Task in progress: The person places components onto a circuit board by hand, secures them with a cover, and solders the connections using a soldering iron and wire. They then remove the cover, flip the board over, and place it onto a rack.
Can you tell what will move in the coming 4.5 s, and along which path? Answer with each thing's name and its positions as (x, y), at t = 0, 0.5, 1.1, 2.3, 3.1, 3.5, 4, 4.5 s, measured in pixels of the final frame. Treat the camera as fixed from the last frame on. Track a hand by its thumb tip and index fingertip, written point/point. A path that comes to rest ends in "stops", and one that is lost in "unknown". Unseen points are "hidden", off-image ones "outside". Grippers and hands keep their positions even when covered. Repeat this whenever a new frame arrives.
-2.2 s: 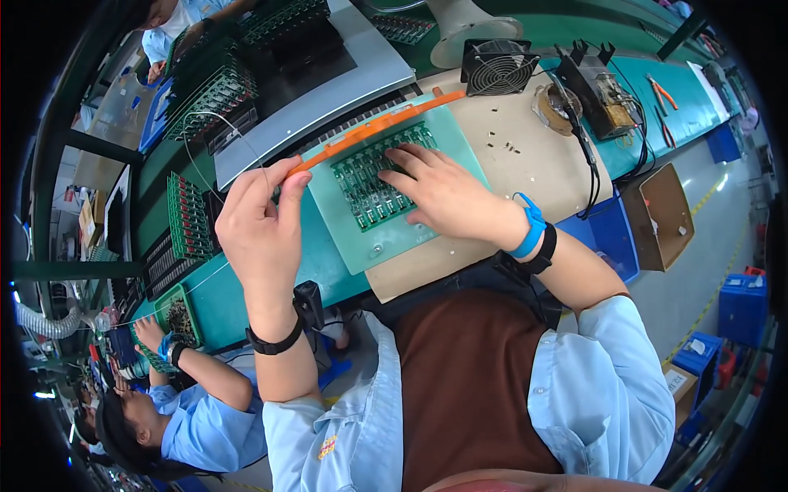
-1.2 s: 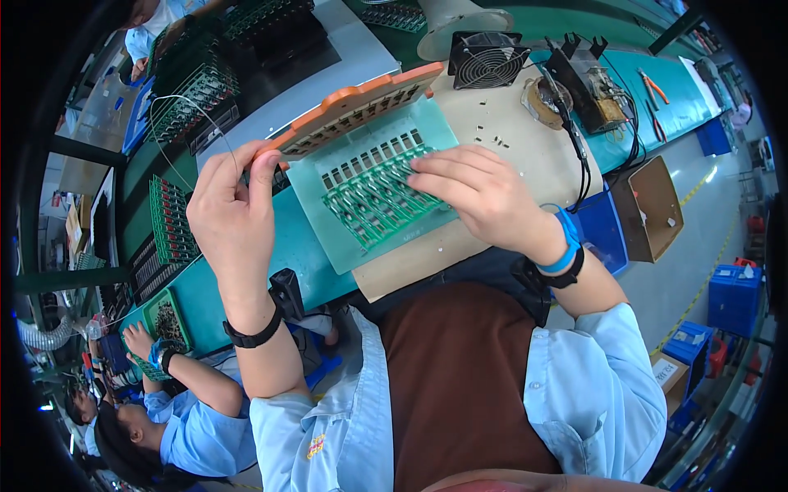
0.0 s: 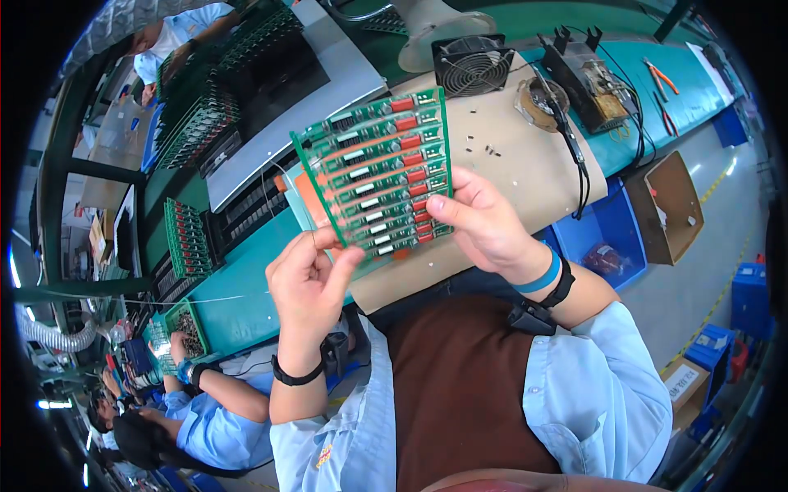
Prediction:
green circuit board panel: (379, 172) (271, 79) (258, 50) (262, 50) (263, 41) (254, 43) stops
thin silver solder wire: (265, 197) (188, 72) (212, 51) (218, 50) (183, 172) (129, 234) (120, 251) (119, 241)
left hand: (349, 252)/(341, 233) (232, 102)/(232, 96) (233, 60)/(230, 59) (234, 61)/(231, 58) (226, 58)/(230, 48) (206, 189)/(203, 182) (175, 257)/(173, 260) (173, 261)/(172, 262)
right hand: (435, 199)/(410, 174) (453, 203)/(437, 177) (472, 207)/(458, 191) (475, 206)/(461, 195) (482, 195)/(472, 184) (485, 189)/(475, 179) (490, 181)/(480, 172) (487, 181)/(479, 172)

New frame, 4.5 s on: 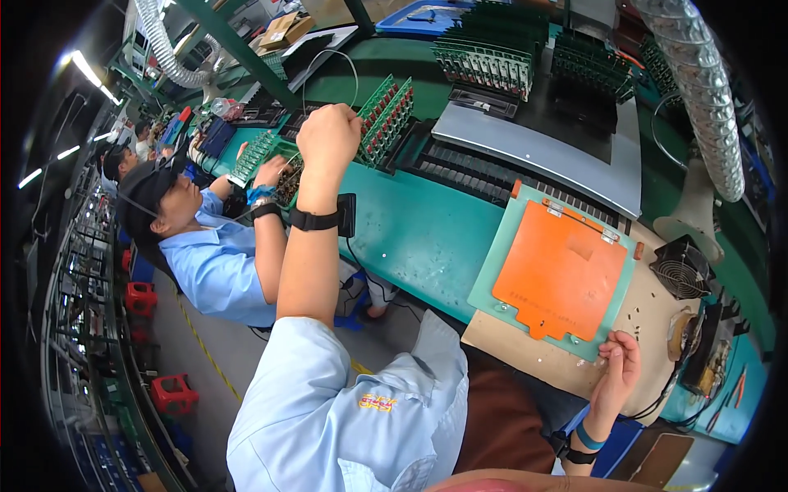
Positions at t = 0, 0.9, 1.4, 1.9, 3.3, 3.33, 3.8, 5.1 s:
green circuit board panel: (376, 108) (401, 113) (535, 304) (594, 323) (661, 340) (659, 341) (644, 334) (653, 347)
thin silver solder wire: (326, 53) (247, 219) (404, 278) (442, 279) (484, 274) (481, 271) (445, 274) (491, 281)
left hand: (354, 122)/(351, 122) (351, 140)/(354, 134) (464, 316)/(489, 331) (512, 337)/(529, 339) (514, 327)/(527, 328) (515, 324)/(527, 323) (496, 311)/(502, 295) (525, 328)/(538, 328)
right hand: (616, 345)/(617, 334) (611, 351)/(612, 338) (591, 368)/(579, 354) (611, 381)/(600, 381) (653, 413)/(651, 395) (653, 413)/(650, 395) (648, 402)/(640, 392) (647, 415)/(639, 406)

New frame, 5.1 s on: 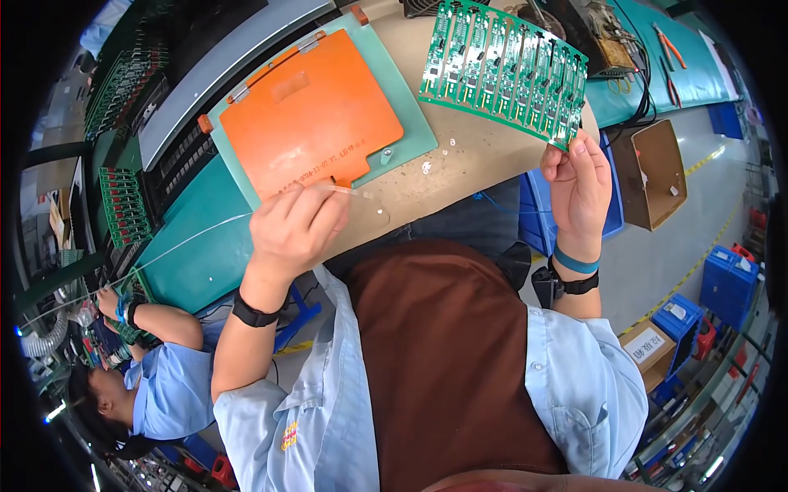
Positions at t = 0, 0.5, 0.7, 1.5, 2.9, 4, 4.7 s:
green circuit board panel: (505, 71) (494, 73) (429, 105) (283, 122) (293, 123) (295, 117) (290, 124)
green soldering jig with hinged orange cover: (314, 117) (300, 131) (293, 133) (275, 137) (283, 140) (305, 129) (292, 136)
thin silver solder wire: (250, 214) (119, 266) (110, 247) (124, 124) (114, 124) (100, 162) (96, 172)
left hand: (337, 201)/(341, 189) (199, 113)/(186, 101) (158, 91)/(150, 76) (149, 93)/(142, 70) (154, 95)/(148, 73) (147, 110)/(139, 88) (160, 131)/(151, 112)
right hand: (581, 140)/(560, 138) (578, 140)/(559, 138) (535, 141)/(518, 144) (393, 115)/(387, 128) (398, 117)/(404, 116) (392, 114)/(393, 107) (374, 82)/(373, 79)

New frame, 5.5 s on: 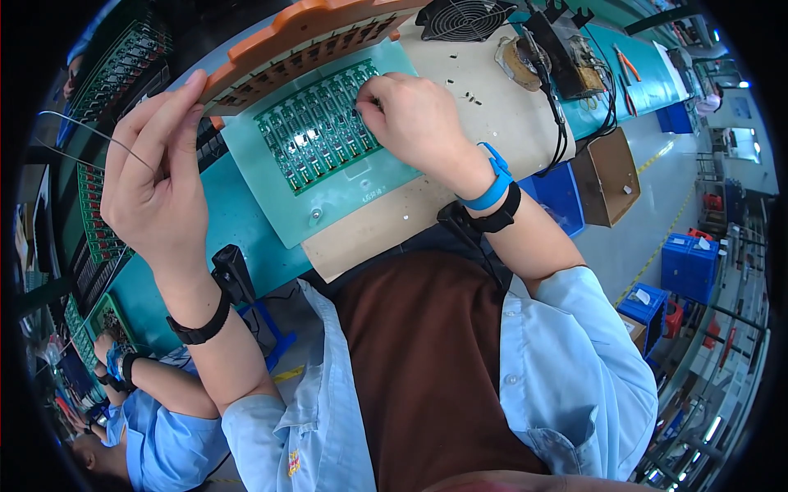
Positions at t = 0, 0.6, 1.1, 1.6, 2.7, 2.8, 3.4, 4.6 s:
green circuit board panel: (323, 125) (314, 130) (332, 163) hidden hidden hidden hidden hidden
green soldering jig with hinged orange cover: (326, 138) (317, 142) (334, 132) (335, 130) (326, 119) (323, 121) (324, 126) (335, 130)
thin silver solder wire: (105, 137) (110, 131) (158, 216) (263, 188) (256, 166) (254, 168) (249, 182) (223, 162)
left hand: (191, 107)/(196, 76) (197, 110)/(203, 77) (245, 184)/(259, 165) (287, 224)/(307, 206) (287, 222)/(304, 194) (285, 222)/(302, 194) (286, 219)/(307, 187) (278, 189)/(246, 163)
right hand: (369, 104)/(368, 102) (343, 117)/(341, 112) (433, 94)/(424, 85) (427, 147)/(424, 122) (383, 155)/(370, 132) (371, 164)/(356, 140) (322, 191)/(305, 174) (423, 124)/(425, 89)

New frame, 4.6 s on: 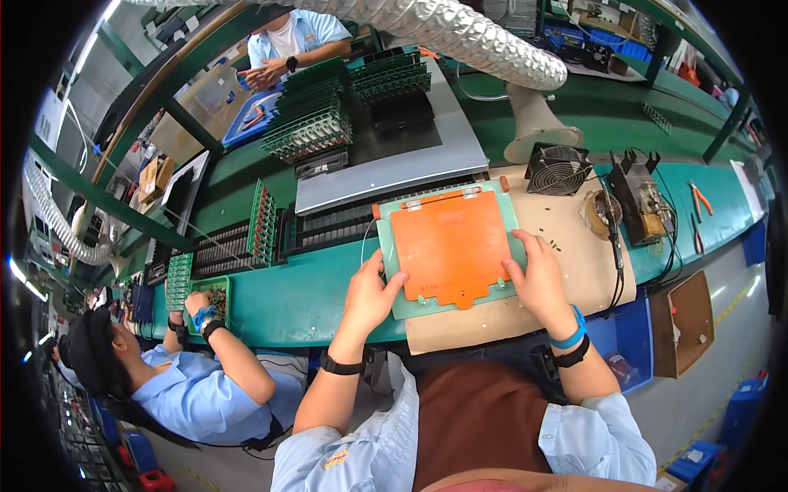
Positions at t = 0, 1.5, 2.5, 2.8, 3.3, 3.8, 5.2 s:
thin silver solder wire: (366, 240) (365, 236) (371, 234) (359, 246) (445, 293) (464, 308) (397, 316)
left hand: (399, 276)/(381, 249) (393, 297)/(385, 266) (399, 287)/(393, 260) (388, 288)/(385, 265) (412, 304)/(429, 278) (381, 368)/(394, 341) (442, 315)/(442, 303)
right hand: (513, 259)/(519, 232) (515, 266)/(502, 226) (509, 257)/(509, 227) (493, 260)/(501, 233) (445, 306)/(435, 297) (576, 300)/(554, 323) (469, 318)/(468, 323)

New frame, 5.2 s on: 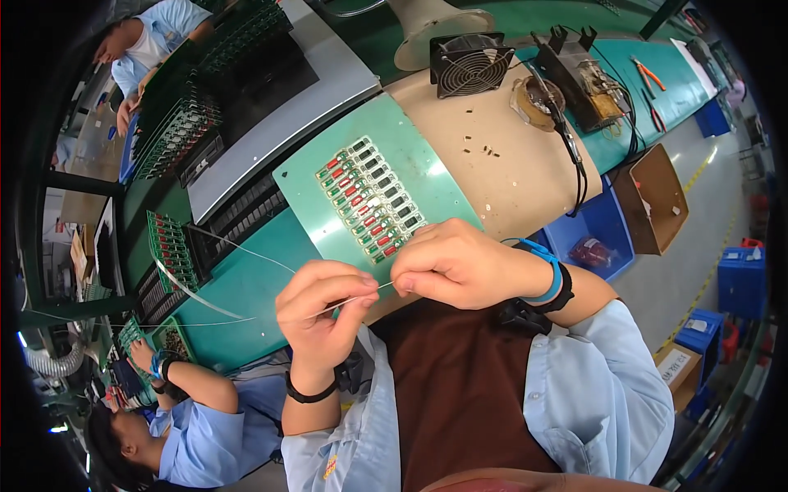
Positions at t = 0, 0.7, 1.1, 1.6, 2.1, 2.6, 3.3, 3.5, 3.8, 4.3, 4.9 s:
thin silver solder wire: (320, 311) (219, 276) (221, 269) (202, 242) (237, 188) (262, 178) (274, 176) (275, 177) (280, 176) (277, 177) (284, 185)
black-handled soldering iron: (558, 121) (558, 121) (579, 133) (557, 158) (412, 190) (394, 185) (392, 186) (389, 185) (389, 183) (394, 184) (397, 194)
left hand: (374, 289)/(365, 277) (235, 265)/(232, 260) (242, 256)/(237, 251) (205, 238)/(204, 232) (243, 187)/(242, 177) (267, 176)/(265, 167) (271, 176)/(272, 165) (273, 177)/(273, 166) (276, 176)/(278, 163) (270, 179)/(272, 168) (278, 185)/(280, 173)
right hand: (405, 283)/(407, 288) (568, 141)/(534, 128) (605, 163)/(587, 136) (590, 201)/(575, 150) (417, 231)/(423, 183) (401, 223)/(403, 179) (402, 229)/(402, 181) (399, 231)/(401, 180) (397, 231)/(401, 180) (399, 236)/(405, 182) (404, 245)/(412, 192)

